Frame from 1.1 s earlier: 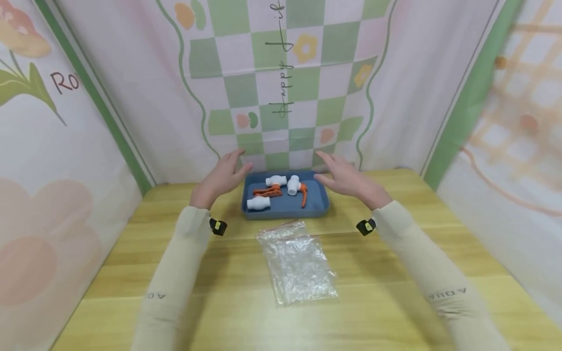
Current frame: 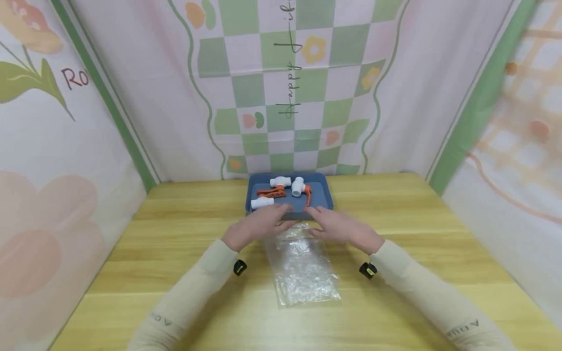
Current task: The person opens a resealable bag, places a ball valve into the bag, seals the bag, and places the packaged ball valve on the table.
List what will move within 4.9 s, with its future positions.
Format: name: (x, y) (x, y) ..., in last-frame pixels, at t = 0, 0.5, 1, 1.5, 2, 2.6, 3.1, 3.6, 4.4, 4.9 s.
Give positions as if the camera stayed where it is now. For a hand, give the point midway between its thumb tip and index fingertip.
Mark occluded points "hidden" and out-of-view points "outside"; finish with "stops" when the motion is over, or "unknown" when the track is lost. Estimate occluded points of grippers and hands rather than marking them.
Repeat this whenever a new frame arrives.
clear resealable plastic bag: (304, 265) (304, 265) (303, 264) (310, 256) (300, 229) (302, 198) (300, 191) stops
left hand: (306, 217) (309, 233) (310, 234) (312, 228) (311, 215) (316, 201) (313, 193) (308, 190) stops
right hand: (318, 221) (318, 241) (322, 238) (318, 226) (315, 210) (319, 189) (313, 185) stops

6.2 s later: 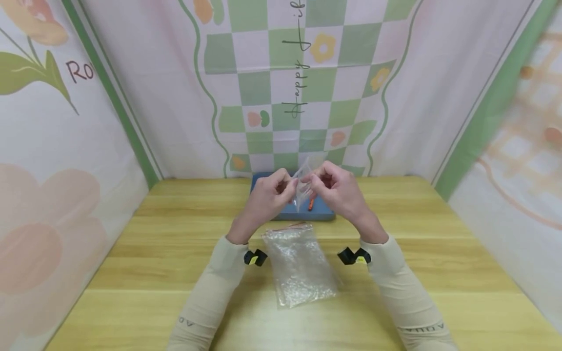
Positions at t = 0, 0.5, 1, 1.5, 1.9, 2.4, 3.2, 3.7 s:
clear resealable plastic bag: (304, 185) (301, 185) (295, 186) (291, 202) (294, 198) (298, 201) (294, 199) (290, 196)
left hand: (304, 188) (295, 185) (285, 185) (281, 203) (304, 200) (315, 204) (307, 195) (298, 192)
right hand: (324, 181) (326, 182) (321, 190) (320, 207) (325, 198) (313, 203) (316, 199) (323, 175)

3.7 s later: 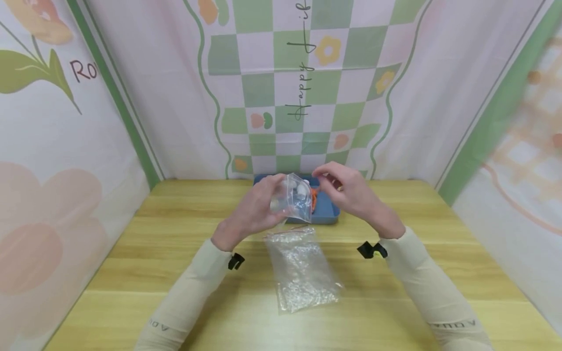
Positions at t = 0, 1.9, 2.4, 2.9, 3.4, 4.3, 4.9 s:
left hand: (302, 195) (310, 203) (309, 201) (305, 200) stops

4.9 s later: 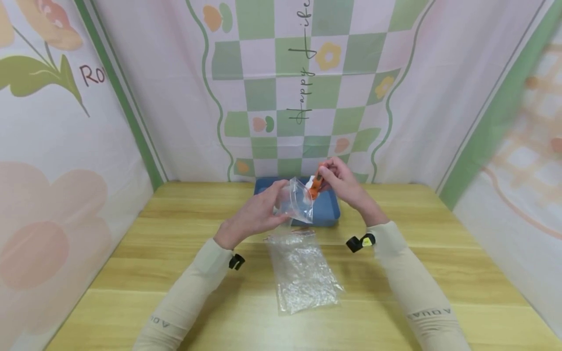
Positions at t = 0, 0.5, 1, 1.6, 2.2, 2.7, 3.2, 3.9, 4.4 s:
clear resealable plastic bag: (294, 201) (295, 200) (296, 201) (301, 202) (308, 202) (313, 204) (309, 203) (306, 201) (304, 212)
white ball valve with orange handle: (313, 187) (317, 178) (317, 178) (305, 192) (306, 201) (306, 205) (301, 201) (300, 205) (298, 228)
left hand: (304, 200) (302, 199) (304, 200) (312, 199) (312, 193) (319, 210) (314, 202) (311, 200) (308, 206)
right hand: (331, 169) (341, 157) (348, 156) (331, 169) (328, 176) (329, 180) (333, 196) (340, 199) (340, 198)

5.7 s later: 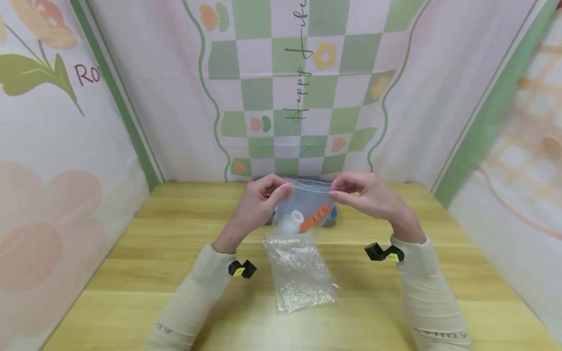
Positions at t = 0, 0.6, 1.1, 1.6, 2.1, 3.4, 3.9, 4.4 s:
clear resealable plastic bag: (304, 209) (300, 215) (303, 223) (304, 227) (303, 229) stops
white ball valve with orange handle: (299, 223) (293, 229) (299, 240) (301, 242) (300, 244) stops
left hand: (302, 189) (306, 196) (315, 203) (317, 206) (315, 209) stops
right hand: (343, 195) (333, 196) (322, 203) (322, 209) (319, 212) (320, 214) (321, 215) (323, 219)

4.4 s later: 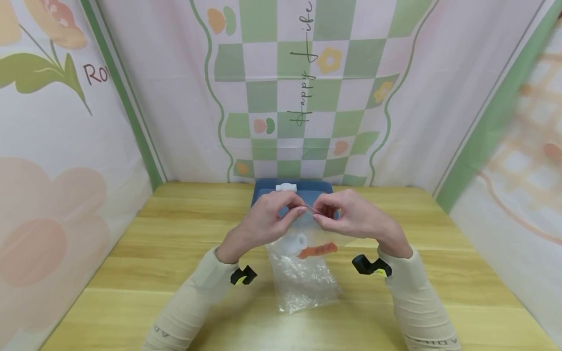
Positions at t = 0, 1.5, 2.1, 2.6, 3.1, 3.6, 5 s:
clear resealable plastic bag: (305, 232) (307, 231) (307, 230) (305, 228) (305, 227) (309, 225) (364, 245)
white ball valve with orange handle: (300, 248) (303, 246) (302, 243) (299, 242) (299, 240) (302, 238) (369, 258)
left hand: (317, 212) (315, 208) (313, 205) (307, 204) (304, 202) (305, 200) (353, 236)
right hand: (326, 220) (339, 222) (345, 223) (346, 224) (353, 224) (360, 223) (395, 224)

